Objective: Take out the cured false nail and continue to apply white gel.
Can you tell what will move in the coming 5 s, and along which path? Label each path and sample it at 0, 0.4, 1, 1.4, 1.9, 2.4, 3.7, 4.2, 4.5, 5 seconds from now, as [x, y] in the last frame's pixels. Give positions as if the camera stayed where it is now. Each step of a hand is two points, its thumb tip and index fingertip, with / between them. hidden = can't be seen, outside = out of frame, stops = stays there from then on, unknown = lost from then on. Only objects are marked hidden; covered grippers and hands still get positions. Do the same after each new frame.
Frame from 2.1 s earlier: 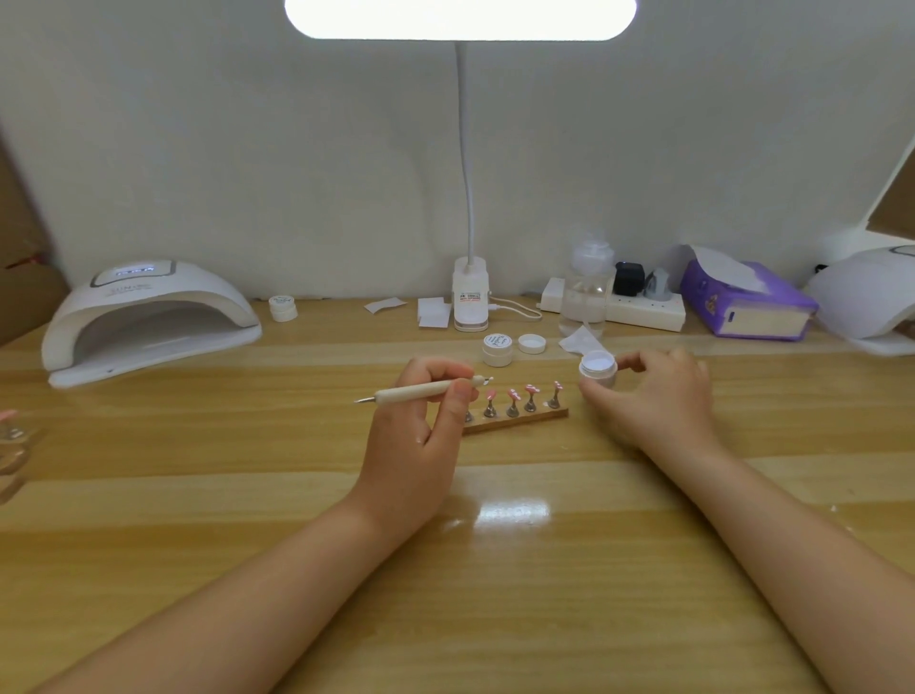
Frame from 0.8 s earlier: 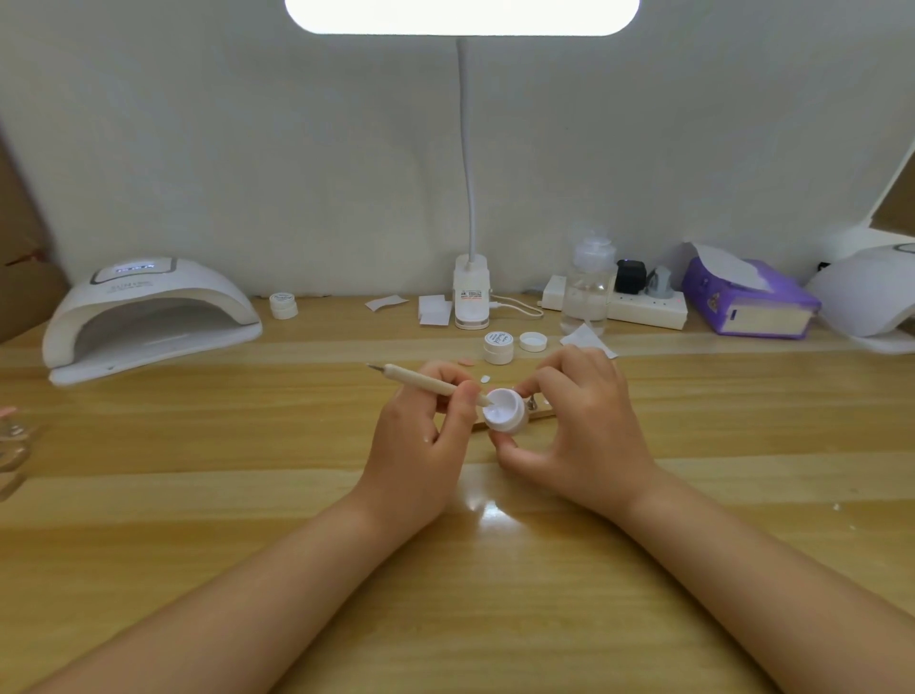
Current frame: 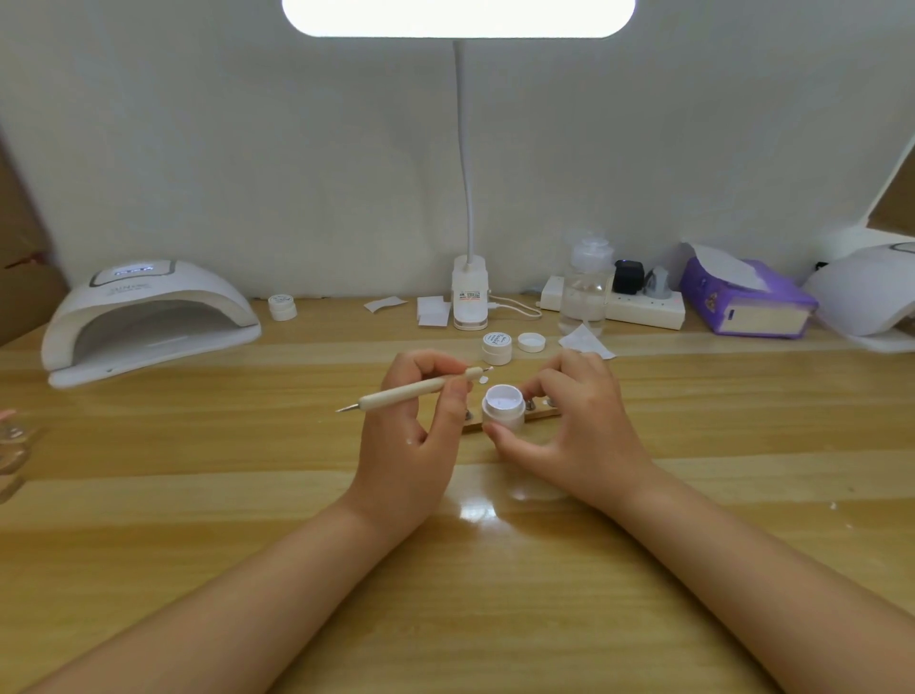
white dotting pen: [415, 389] [403, 364] [389, 362] [390, 362] [390, 361] [393, 363] [395, 362] [397, 363] [406, 371] [420, 380]
open white gel jar: [503, 406] [503, 405] [595, 355] [598, 386] stops
wooden nail stand rack: [530, 415] [530, 415] [530, 415] [530, 415] [489, 418] [489, 416] [473, 429] [470, 420] [479, 420] [479, 420]
left hand: [461, 375]/[465, 366] [448, 352]/[454, 367] [427, 351]/[437, 362] [427, 352]/[439, 361] [429, 348]/[439, 361] [432, 351]/[443, 364] [435, 349]/[454, 357] [436, 351]/[444, 363] [448, 362]/[455, 372] [460, 374]/[469, 379]
right hand: [488, 427]/[523, 407] [488, 425]/[522, 407] [576, 362]/[605, 350] [585, 391]/[611, 377] [511, 404]/[512, 411] [514, 395]/[527, 421] [486, 399]/[498, 426] [487, 414]/[484, 420] [495, 410]/[492, 413] [492, 408]/[485, 410]

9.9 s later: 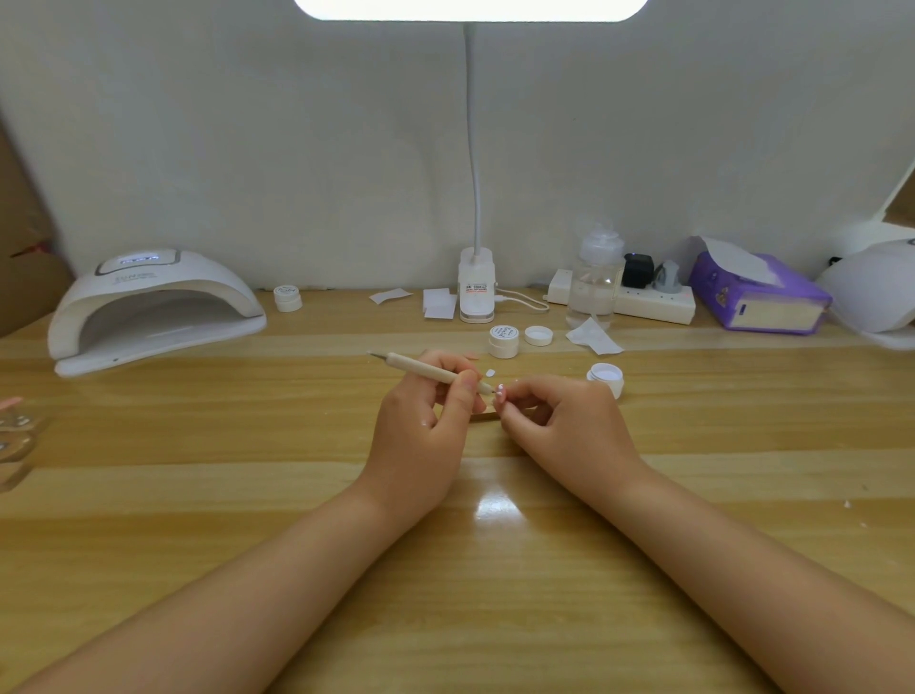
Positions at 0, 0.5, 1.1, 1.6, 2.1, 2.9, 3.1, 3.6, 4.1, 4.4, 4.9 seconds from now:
white dotting pen: [433, 372] [425, 369] [424, 373] [435, 377] [437, 377] [435, 375] [435, 375] [436, 376] [436, 376] [436, 376] [414, 367]
left hand: [470, 370]/[479, 376] [466, 362]/[476, 370] [463, 366]/[478, 374] [473, 374]/[485, 387] [473, 373]/[484, 388] [470, 372]/[482, 386] [471, 371]/[483, 384] [471, 374]/[481, 387] [471, 373]/[482, 384] [472, 372]/[482, 383] [452, 358]/[468, 368]

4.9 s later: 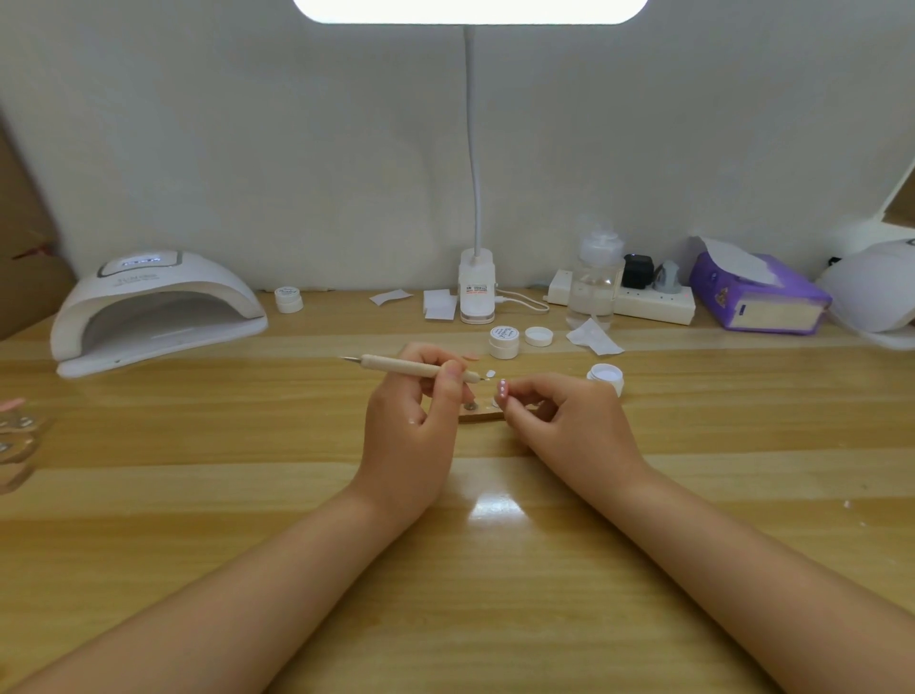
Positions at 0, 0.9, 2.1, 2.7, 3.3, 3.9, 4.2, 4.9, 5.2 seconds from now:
white dotting pen: [415, 368] [416, 369] [409, 368] [410, 368] [405, 367] [423, 371] [440, 375] stops
open white gel jar: [606, 379] [606, 379] [606, 379] [607, 380] [522, 425] [510, 410] stops
wooden nail stand rack: [489, 414] [489, 414] [520, 414] [522, 412] [492, 434] [482, 406] [535, 406] stops
left hand: [453, 358]/[468, 368] [455, 364]/[464, 374] [445, 360]/[456, 371] [448, 361]/[457, 372] [445, 359]/[453, 370] [461, 368]/[472, 380] [479, 377]/[483, 393] stops
right hand: [502, 397]/[495, 396] [500, 392]/[496, 403] [551, 388]/[557, 393] [593, 386]/[620, 377] [513, 453]/[530, 428] [499, 430]/[517, 410] [499, 433]/[518, 416] [500, 437]/[514, 410] [501, 436]/[512, 411]

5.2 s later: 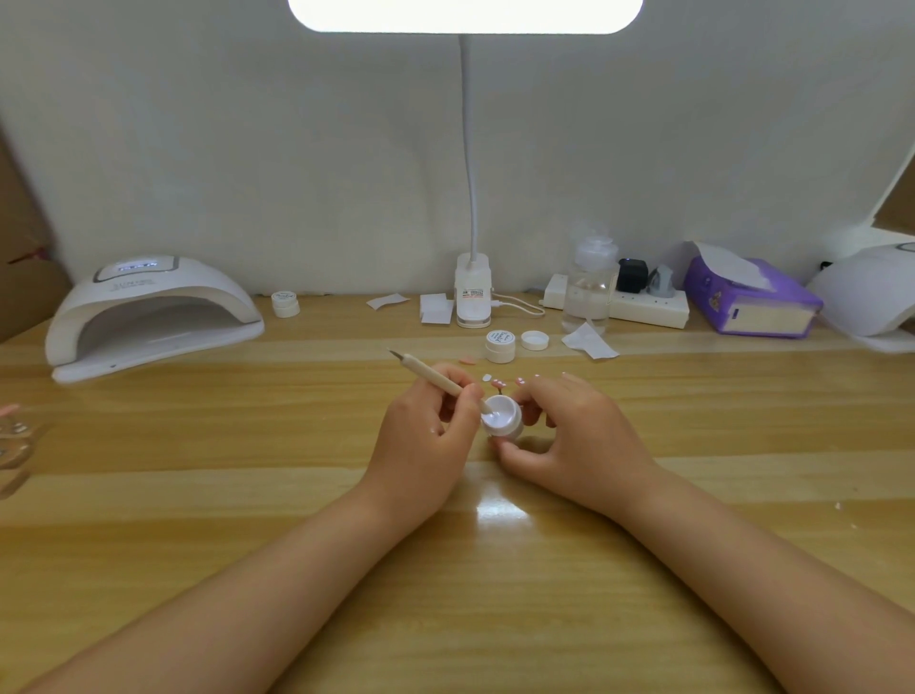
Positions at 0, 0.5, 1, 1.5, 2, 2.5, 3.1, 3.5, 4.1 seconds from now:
white dotting pen: [440, 382] [405, 366] [411, 377] [404, 373] [402, 371] [393, 367] [393, 367] [388, 367] [416, 377]
open white gel jar: [502, 418] [503, 415] [509, 408] [614, 373] [611, 378] stops
pink false nail on metal stand: [474, 398] [474, 398] [474, 398] [474, 398] [474, 398] [473, 395] [461, 398] [501, 360] [497, 400]
left hand: [476, 381]/[483, 399] [448, 358]/[456, 372] [452, 366]/[464, 363] [444, 362]/[457, 359] [442, 360]/[454, 358] [430, 355]/[441, 352] [431, 356]/[443, 354] [424, 352]/[435, 351] [456, 370]/[467, 379]
right hand: [497, 440]/[508, 415] [493, 437]/[512, 414] [495, 429]/[522, 415] [600, 371]/[619, 382] [553, 361]/[564, 366] [474, 394]/[490, 421] [462, 380]/[471, 405] [499, 361]/[494, 366] [497, 404]/[490, 406]

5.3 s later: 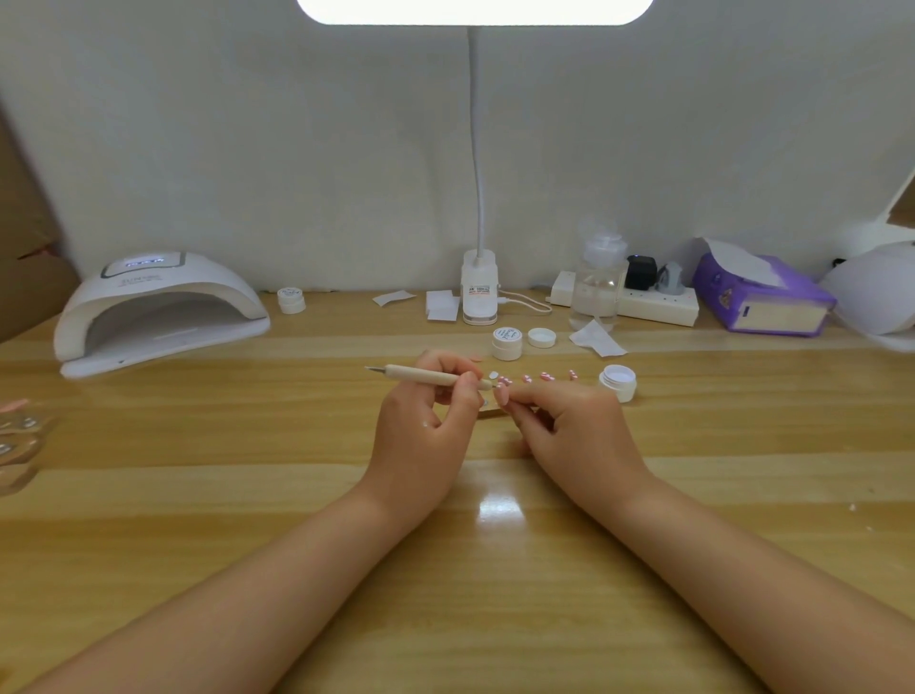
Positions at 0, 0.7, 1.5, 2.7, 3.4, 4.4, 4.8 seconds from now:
white dotting pen: [430, 376] [428, 376] [427, 375] [434, 379] [435, 380] [407, 367] [404, 365]
pink false nail on metal stand: [502, 396] [500, 396] [500, 395] [508, 389] [507, 390] [510, 383] [495, 379]
left hand: [473, 372]/[482, 377] [468, 370]/[480, 378] [467, 368]/[479, 376] [474, 374]/[488, 377] [476, 375]/[489, 379] [448, 354]/[458, 352] [444, 350]/[453, 349]
right hand: [510, 402]/[500, 402] [504, 400]/[500, 405] [508, 399]/[500, 403] [507, 390]/[500, 389] [508, 390]/[498, 390] [509, 383]/[503, 389] [489, 379]/[487, 395]

